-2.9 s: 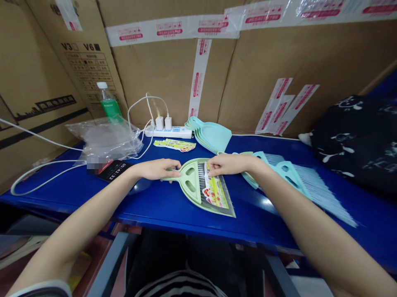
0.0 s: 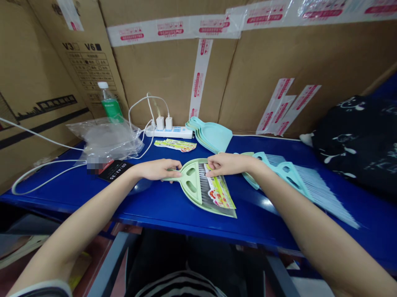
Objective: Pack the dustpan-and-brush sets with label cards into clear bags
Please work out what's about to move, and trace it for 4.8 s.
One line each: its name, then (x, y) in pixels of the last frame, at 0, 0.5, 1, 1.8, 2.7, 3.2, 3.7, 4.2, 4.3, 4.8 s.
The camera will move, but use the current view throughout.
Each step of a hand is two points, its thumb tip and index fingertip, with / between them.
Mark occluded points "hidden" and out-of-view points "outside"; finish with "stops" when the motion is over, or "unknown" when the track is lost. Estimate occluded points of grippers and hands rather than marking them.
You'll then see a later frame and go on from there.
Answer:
right hand: (205, 177)/(215, 171) (204, 177)/(215, 171) (205, 173)/(216, 171) (208, 186)/(216, 174) (209, 193)/(216, 174) (211, 196)/(217, 179) (210, 204)/(217, 179) (210, 207)/(217, 179) (211, 209)/(217, 180) (215, 212)/(215, 180)

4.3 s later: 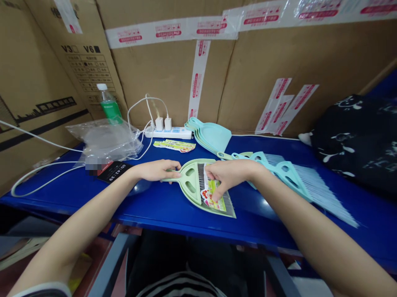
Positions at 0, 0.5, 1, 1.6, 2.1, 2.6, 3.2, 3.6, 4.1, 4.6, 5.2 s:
right hand: (210, 209)/(216, 180) (214, 212)/(214, 181) (214, 209)/(216, 180) (212, 205)/(215, 177) (211, 207)/(214, 178) (212, 204)/(215, 177) (206, 156)/(208, 163) (202, 163)/(205, 166) (202, 161)/(205, 166) (206, 178)/(203, 166) (207, 192)/(209, 178)

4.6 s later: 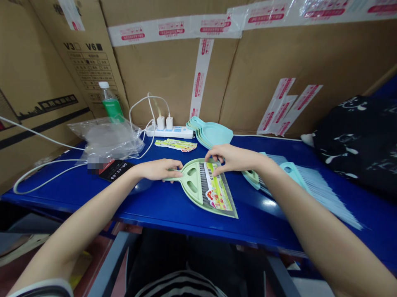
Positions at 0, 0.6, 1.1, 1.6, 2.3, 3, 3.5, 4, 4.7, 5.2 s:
green dustpan-and-brush set: (205, 187) (205, 187) (206, 187) (206, 187) (206, 186) (209, 176) (217, 169) (224, 167) (227, 172) (218, 177)
colorful label card: (218, 188) (218, 189) (217, 188) (217, 189) (219, 188) (223, 178) (233, 172) (239, 169) (241, 174) (234, 178)
clear plastic bag: hidden hidden hidden hidden hidden (105, 138) (135, 163) (179, 175) (169, 180) (174, 169)
left hand: (186, 176)/(179, 178) (186, 176)/(179, 178) (186, 176)/(179, 178) (186, 176)/(179, 178) (184, 176)/(179, 179) (132, 145)/(134, 148) (151, 151)/(155, 154) (187, 200)/(194, 206) (177, 173)/(179, 179) (180, 168)/(184, 176)
right hand: (208, 177)/(205, 165) (209, 191)/(210, 178) (211, 190)/(214, 179) (204, 158)/(201, 154) (206, 159)/(200, 164) (219, 151)/(212, 157) (221, 143)/(219, 152) (225, 140)/(227, 149) (226, 147)/(232, 153) (218, 150)/(224, 156)

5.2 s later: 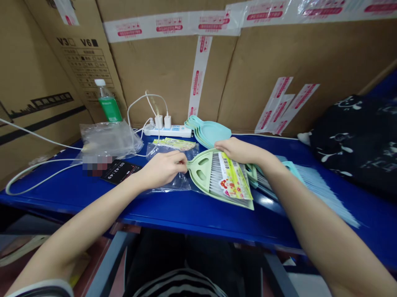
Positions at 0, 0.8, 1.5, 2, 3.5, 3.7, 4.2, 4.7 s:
green dustpan-and-brush set: (216, 176) (203, 177) (192, 178) (185, 176) (183, 171) (182, 172) (183, 175) (187, 175)
colorful label card: (233, 177) (220, 180) (206, 183) (196, 181) (192, 173) (191, 173) (191, 178) (189, 181)
clear plastic bag: (172, 168) (175, 175) (176, 178) (177, 177) (180, 175) (183, 176) (186, 181) (192, 186)
left hand: (178, 167)/(182, 175) (152, 160)/(156, 163) (155, 157)/(157, 162) (149, 156)/(151, 159) (150, 158)/(150, 157) (147, 155)/(150, 153) (155, 150)/(154, 149) (168, 157)/(170, 159)
right hand: (216, 149)/(222, 155) (209, 151)/(209, 159) (205, 151)/(202, 157) (199, 155)/(198, 157) (201, 167)/(194, 151) (206, 171)/(197, 151) (213, 165)/(208, 164) (227, 184)/(227, 180)

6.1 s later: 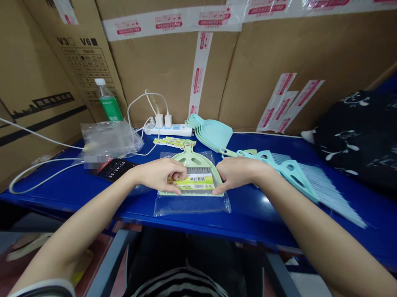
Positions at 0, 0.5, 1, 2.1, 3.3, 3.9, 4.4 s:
clear plastic bag: (192, 186) (192, 185) (193, 181) (196, 178) (196, 179) (196, 173) (196, 173)
left hand: (184, 196)/(179, 185) (177, 200)/(180, 187) (173, 187)/(181, 184) (185, 182)/(188, 186) (178, 211)/(178, 192) (178, 176)/(176, 181) (177, 170)/(176, 175)
right hand: (214, 196)/(223, 187) (210, 186)/(213, 168) (217, 196)/(211, 174) (215, 193)/(212, 172) (209, 194)/(214, 187) (200, 185)/(202, 188) (207, 186)/(202, 186)

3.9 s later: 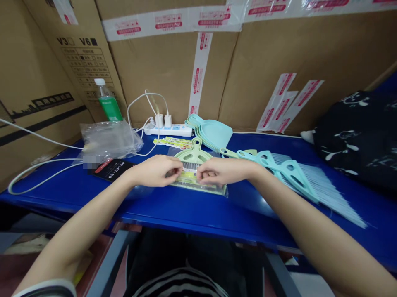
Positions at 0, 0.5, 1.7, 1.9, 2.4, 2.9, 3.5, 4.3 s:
left hand: (178, 176)/(176, 181) (177, 170)/(176, 175) (181, 172)/(176, 175) (181, 172)/(176, 174) (182, 172)/(176, 174) (182, 172)/(176, 175) (179, 176)/(187, 179) (159, 172)/(169, 175)
right hand: (199, 185)/(202, 188) (207, 186)/(202, 186) (216, 184)/(207, 181) (217, 184)/(205, 181) (203, 180)/(206, 173) (196, 178)/(205, 175) (199, 178)/(202, 174) (220, 180)/(212, 176)

